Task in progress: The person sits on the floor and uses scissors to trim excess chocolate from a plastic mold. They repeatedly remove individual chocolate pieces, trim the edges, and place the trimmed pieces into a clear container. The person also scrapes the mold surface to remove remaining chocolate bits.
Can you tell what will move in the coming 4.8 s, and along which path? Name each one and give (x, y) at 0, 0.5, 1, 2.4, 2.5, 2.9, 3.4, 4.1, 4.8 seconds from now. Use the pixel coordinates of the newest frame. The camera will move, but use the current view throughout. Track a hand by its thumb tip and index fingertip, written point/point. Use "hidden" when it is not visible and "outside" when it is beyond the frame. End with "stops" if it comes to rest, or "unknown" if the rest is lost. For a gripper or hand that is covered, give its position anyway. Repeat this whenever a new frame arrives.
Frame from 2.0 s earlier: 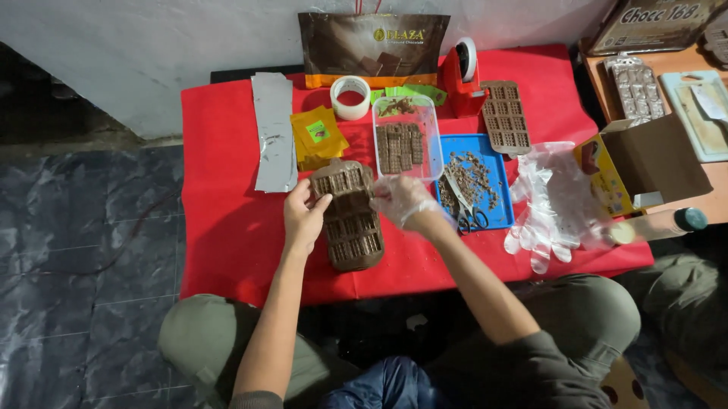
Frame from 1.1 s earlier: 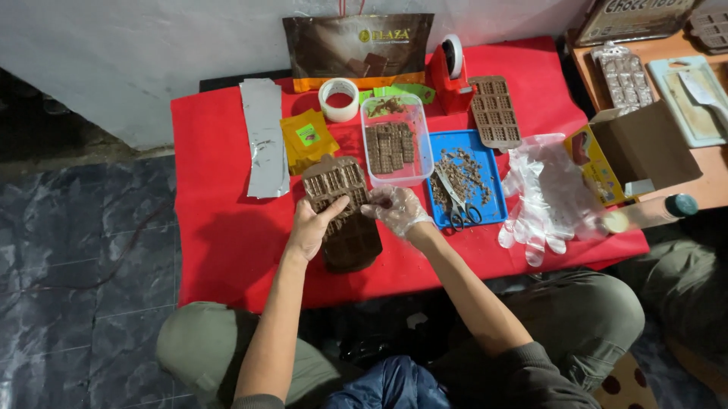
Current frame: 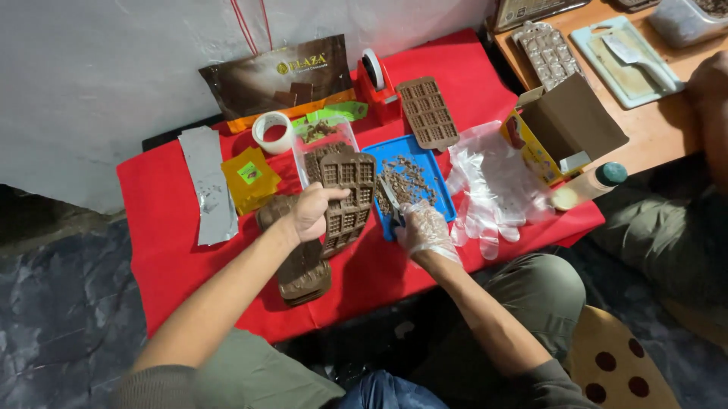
brown silicone chocolate mold: (347, 201) (346, 195) (349, 187) (367, 185) (367, 184) (365, 184) stops
black-handled scissors: (395, 206) (398, 202) (413, 201) (392, 217) (392, 216) (392, 216) (393, 215) (392, 212) (402, 212)
left hand: (350, 191)/(335, 189) (353, 177)/(343, 174) (346, 147)/(365, 160) (357, 167)/(352, 169) (359, 167)/(352, 172) (352, 167)/(348, 170) (351, 167)/(346, 171) (355, 172)/(347, 181) (350, 171)/(345, 171)
right hand: (400, 227)/(403, 212) (401, 223)/(407, 206) (417, 223)/(417, 210) (397, 244)/(397, 224) (396, 242)/(397, 224) (397, 243)/(398, 223) (400, 240)/(398, 219) (392, 232)/(392, 213) (410, 229)/(404, 212)

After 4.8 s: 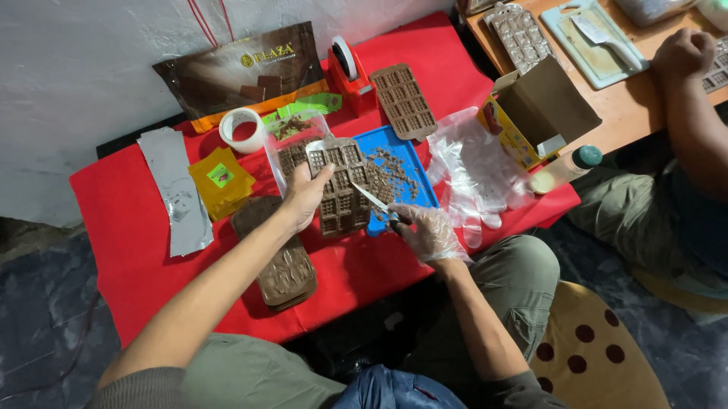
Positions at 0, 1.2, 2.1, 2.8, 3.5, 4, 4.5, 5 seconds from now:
brown silicone chocolate mold: (340, 185) (347, 192) (346, 195) (344, 196) (346, 190) (345, 198) (346, 199) (349, 203)
black-handled scissors: (384, 209) (384, 205) (382, 201) (402, 212) (377, 197) stops
left hand: (327, 168)/(322, 168) (345, 171)/(330, 181) (353, 174)/(338, 184) (343, 175)/(331, 183) (351, 169)/(327, 176) (351, 176)/(329, 183) (350, 177)/(330, 183) (352, 168)/(353, 170)
right hand: (394, 225)/(387, 208) (397, 221)/(392, 209) (396, 219)/(390, 205) (400, 221)/(400, 200) (389, 224)/(379, 198) (387, 222)/(376, 199) stops

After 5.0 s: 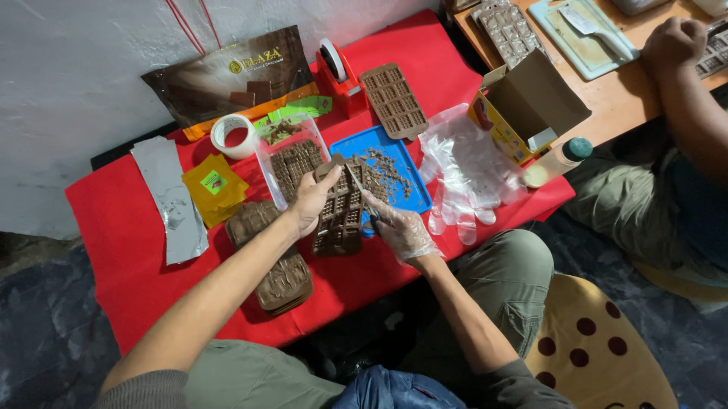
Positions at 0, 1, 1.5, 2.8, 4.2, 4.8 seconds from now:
right hand: (374, 225)/(363, 197) (372, 223)/(364, 193) (372, 229)/(360, 195) (368, 229)/(368, 198) (363, 227)/(367, 199) (355, 236)/(354, 203)

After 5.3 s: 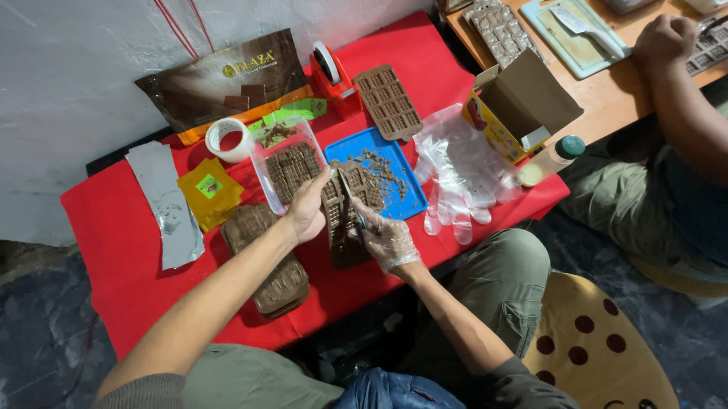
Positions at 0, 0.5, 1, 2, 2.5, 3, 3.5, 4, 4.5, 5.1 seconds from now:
right hand: (360, 233)/(349, 201) (360, 231)/(351, 198) (355, 233)/(360, 202) (359, 232)/(362, 205) (349, 245)/(346, 215) (355, 236)/(351, 206) (358, 229)/(361, 203) (359, 225)/(363, 198) (348, 245)/(349, 214) (347, 241)/(347, 213)

